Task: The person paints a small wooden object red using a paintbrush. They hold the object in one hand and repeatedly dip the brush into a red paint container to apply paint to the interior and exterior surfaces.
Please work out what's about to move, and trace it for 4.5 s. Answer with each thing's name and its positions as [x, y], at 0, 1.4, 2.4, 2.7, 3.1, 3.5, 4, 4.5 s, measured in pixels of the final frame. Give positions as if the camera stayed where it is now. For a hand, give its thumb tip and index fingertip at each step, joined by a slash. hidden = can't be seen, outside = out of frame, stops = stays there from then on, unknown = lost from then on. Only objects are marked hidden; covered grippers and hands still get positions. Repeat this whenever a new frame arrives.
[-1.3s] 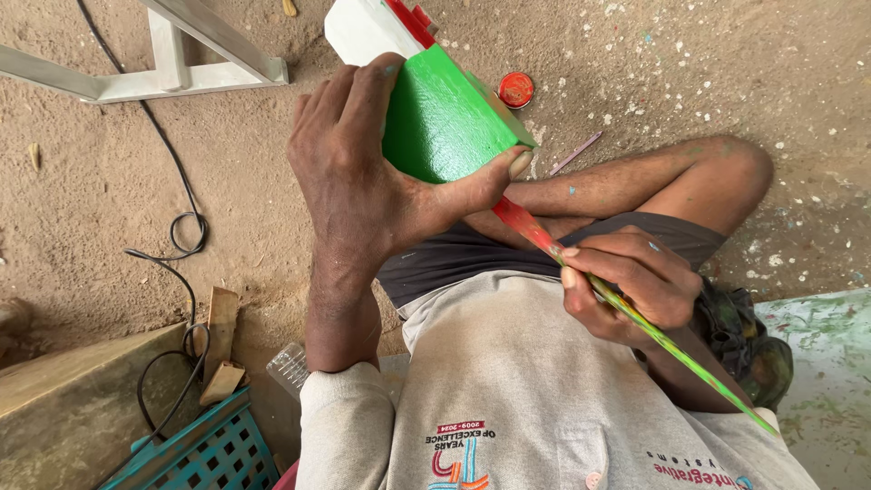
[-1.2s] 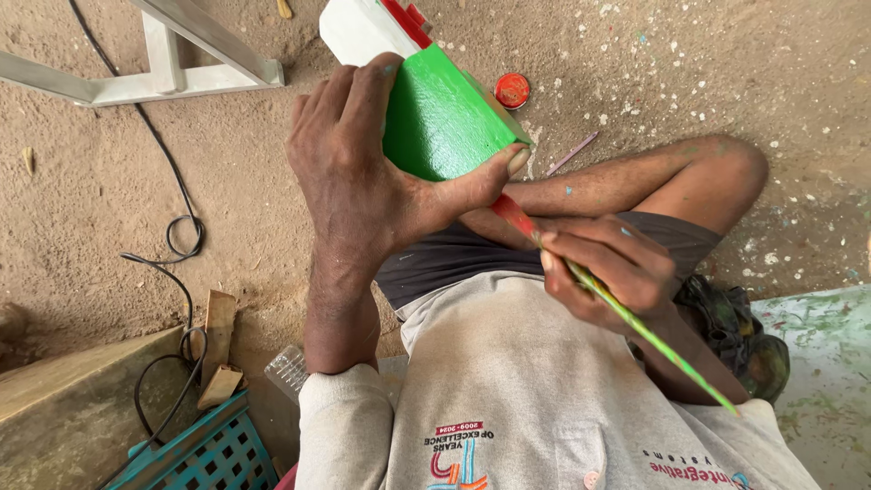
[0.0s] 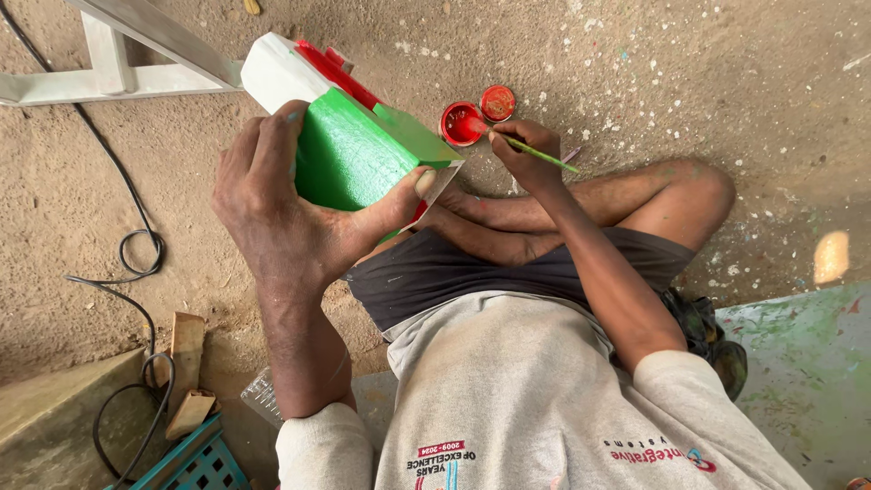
green, white and red wooden toy truck: [354, 136] [348, 138] [410, 156] [414, 153] [416, 152] [418, 152] [422, 157] [425, 156]
green-handled paintbrush with red tip: [524, 147] [556, 156] [570, 254] [568, 248] [562, 257] [562, 262] [582, 278] [561, 266]
left hand: [417, 177]/[307, 118] [410, 156]/[307, 105] [479, 92]/[392, 40] [482, 91]/[392, 44] [484, 89]/[395, 53] [486, 92]/[395, 54] [490, 94]/[398, 61] [491, 100]/[404, 62]
right hand: [484, 127]/[489, 121] [521, 136]/[523, 129] [530, 234]/[540, 222] [530, 223]/[539, 211] [525, 230]/[536, 221] [530, 240]/[540, 229] [536, 245]/[548, 237] [523, 236]/[531, 227]

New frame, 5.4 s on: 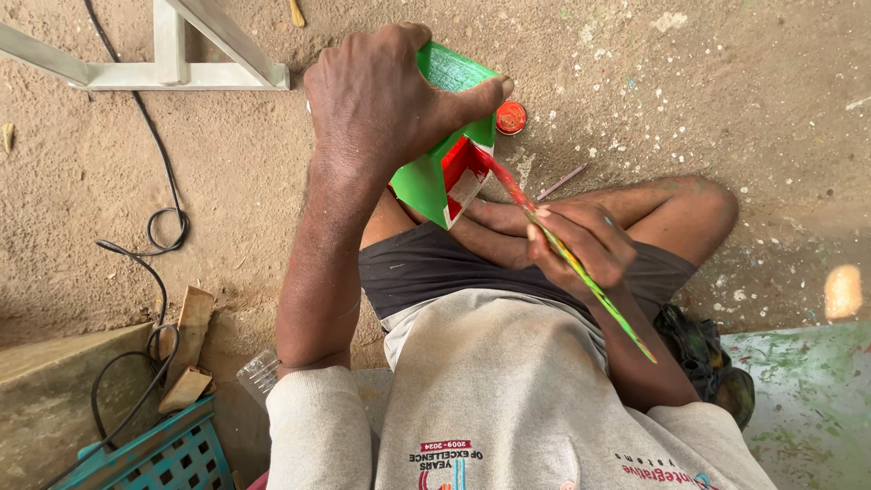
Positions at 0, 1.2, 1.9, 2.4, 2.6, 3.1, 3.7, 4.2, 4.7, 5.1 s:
green, white and red wooden toy truck: [433, 139] [433, 139] [431, 138] [435, 138] [434, 140] [433, 140] [436, 141] [436, 139] [438, 136] [450, 123]
green-handled paintbrush with red tip: [565, 253] [573, 272] [564, 252] [575, 259] [586, 272] [581, 278] [567, 256] [579, 264] [585, 272] [593, 263]
left hand: [500, 94]/[421, 42] [497, 93]/[419, 44] [493, 96]/[415, 45] [497, 97]/[421, 41] [495, 97]/[420, 43] [492, 99]/[420, 45] [498, 100]/[425, 45] [496, 104]/[422, 44] [496, 100]/[425, 39] [515, 117]/[438, 39]
right hand: [530, 224]/[540, 213] [537, 241]/[550, 228] [529, 220]/[541, 209] [542, 228]/[555, 216] [549, 247]/[565, 231] [545, 245]/[559, 234] [531, 227]/[540, 214] [534, 228]/[542, 216] [547, 237]/[559, 224] [548, 218]/[556, 207]

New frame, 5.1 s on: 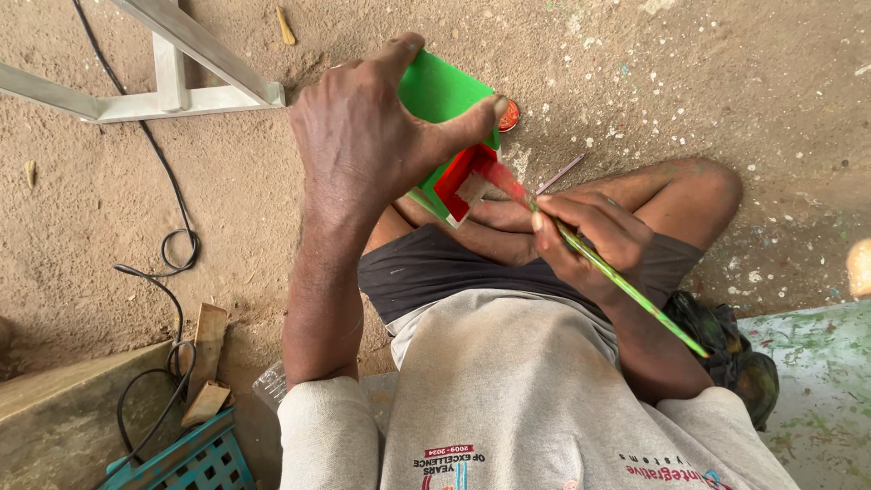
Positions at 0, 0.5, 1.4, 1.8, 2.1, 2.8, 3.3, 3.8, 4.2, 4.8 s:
green, white and red wooden toy truck: [433, 125] [428, 122] [430, 118] [429, 118] [430, 119] [428, 114] [429, 112] [425, 108] stops
green-handled paintbrush with red tip: [588, 253] [598, 275] [592, 289] [587, 292] [592, 295] [585, 279] [598, 292] [597, 296] [587, 282] [591, 301]
left hand: [495, 114]/[414, 44] [505, 127]/[419, 44] [506, 137]/[432, 45] [505, 142]/[433, 46] [504, 147]/[432, 51] [505, 148]/[432, 48] [512, 146]/[434, 44] [507, 145]/[428, 41] [502, 139]/[426, 41] [496, 141]/[420, 41]
right hand: [540, 211]/[547, 199] [553, 234]/[563, 220] [551, 248]/[558, 234] [547, 245]/[553, 232] [552, 249]/[558, 239] [541, 243]/[545, 229] [543, 246]/[547, 235] [557, 253]/[563, 240] stops

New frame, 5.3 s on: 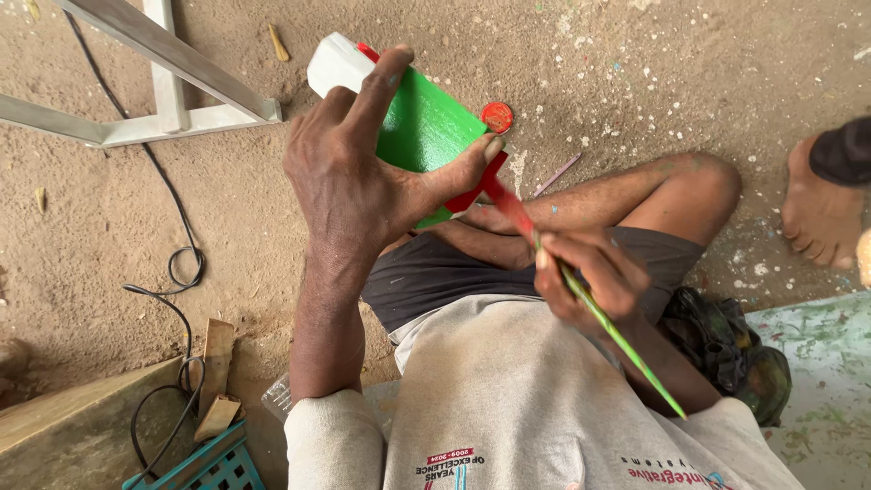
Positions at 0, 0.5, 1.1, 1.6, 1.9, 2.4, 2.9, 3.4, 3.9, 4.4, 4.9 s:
green, white and red wooden toy truck: [411, 120] [408, 126] [413, 126] [418, 125] [419, 127] [419, 125] [420, 129] [415, 135] [414, 135] [417, 135] [405, 140]
green-handled paintbrush with red tip: [580, 291] [587, 283] [583, 275] [584, 276] [584, 281] [599, 297] [574, 293] [578, 292] [546, 272] [549, 283] [586, 284]
left hand: [484, 149]/[404, 53] [468, 157]/[390, 61] [475, 161]/[396, 63] [480, 171]/[406, 65] [479, 167]/[406, 66] [478, 166]/[407, 72] [489, 164]/[409, 64] [481, 154]/[398, 61] [480, 160]/[401, 67] [481, 159]/[404, 69] [455, 146]/[378, 60]
right hand: [539, 246]/[547, 231] [545, 252]/[549, 235] [530, 246]/[531, 229] [513, 241]/[520, 222] [515, 245]/[520, 228] [539, 263]/[544, 248] [533, 261]/[543, 244] [540, 260]/[551, 244] [512, 231]/[522, 213] [525, 246]/[534, 230] [562, 260]/[571, 245]

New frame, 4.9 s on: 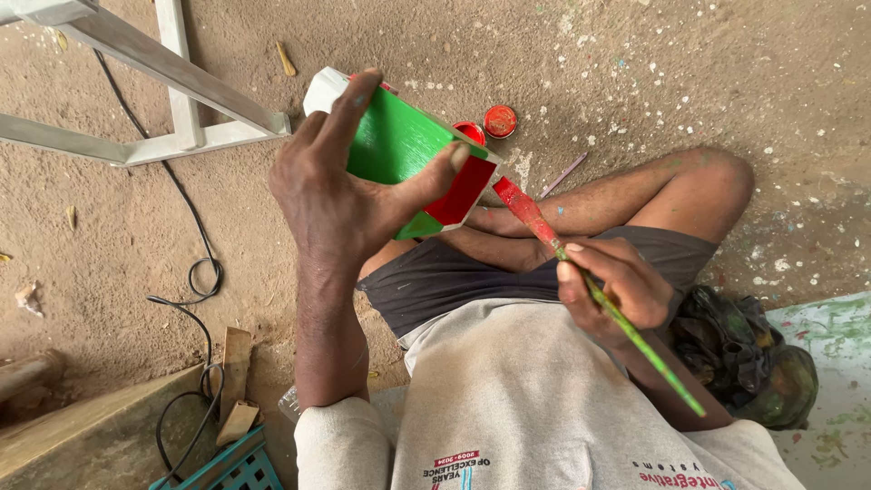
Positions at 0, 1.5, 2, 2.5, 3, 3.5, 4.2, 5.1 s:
green, white and red wooden toy truck: [403, 150] [431, 173] [427, 167] [409, 162] [429, 157] [447, 163] [463, 184] [485, 187]
green-handled paintbrush with red tip: [591, 286] [592, 305] [653, 264] [636, 231] [586, 165] [580, 106] [588, 81] [609, 88]
left hand: [452, 154]/[373, 74] [384, 139]/[352, 81] [361, 125]/[337, 84] [306, 146]/[330, 120] [335, 171]/[371, 162] [342, 184]/[395, 169] [355, 190]/[405, 157] [435, 219]/[427, 161]
right hand: [566, 263]/[575, 247] [541, 283]/[552, 260] [652, 264]/[646, 243] [646, 237]/[634, 213] [596, 173]/[589, 141] [564, 85]/[558, 56] [569, 68]/[563, 47] [599, 65]/[588, 48]

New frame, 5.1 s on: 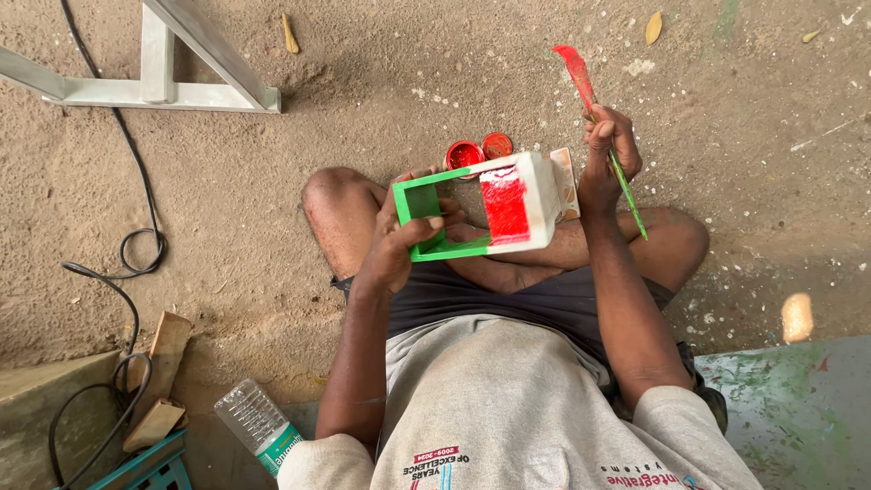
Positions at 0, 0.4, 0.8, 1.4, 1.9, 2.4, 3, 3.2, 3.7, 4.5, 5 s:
green, white and red wooden toy truck: [483, 207] [473, 175] [439, 129] [414, 109] [411, 120] [409, 125] [406, 122] [402, 122] [412, 142] [423, 154] [422, 156]
green-handled paintbrush with red tip: [607, 140] [630, 152] [605, 197] [543, 199] [517, 184] [524, 186] [535, 196] [559, 198] [610, 233] [604, 232] [617, 229]
left hand: [432, 229]/[428, 171] [433, 217]/[413, 158] [416, 172]/[376, 128] [391, 153]/[342, 116] [391, 165]/[343, 128] [389, 164]/[339, 127] [385, 161]/[337, 126] [379, 164]/[332, 127] [383, 183]/[341, 137] [393, 194]/[353, 146] [392, 195]/[352, 147]
right hand: [605, 118]/[594, 101] [635, 120]/[630, 103] [588, 172]/[589, 161] [510, 178]/[512, 170] [482, 162]/[487, 155] [491, 166]/[494, 164] [504, 173]/[506, 169] [530, 175]/[530, 170] [618, 244]/[613, 221] [596, 230]/[596, 213] [607, 228]/[608, 212]

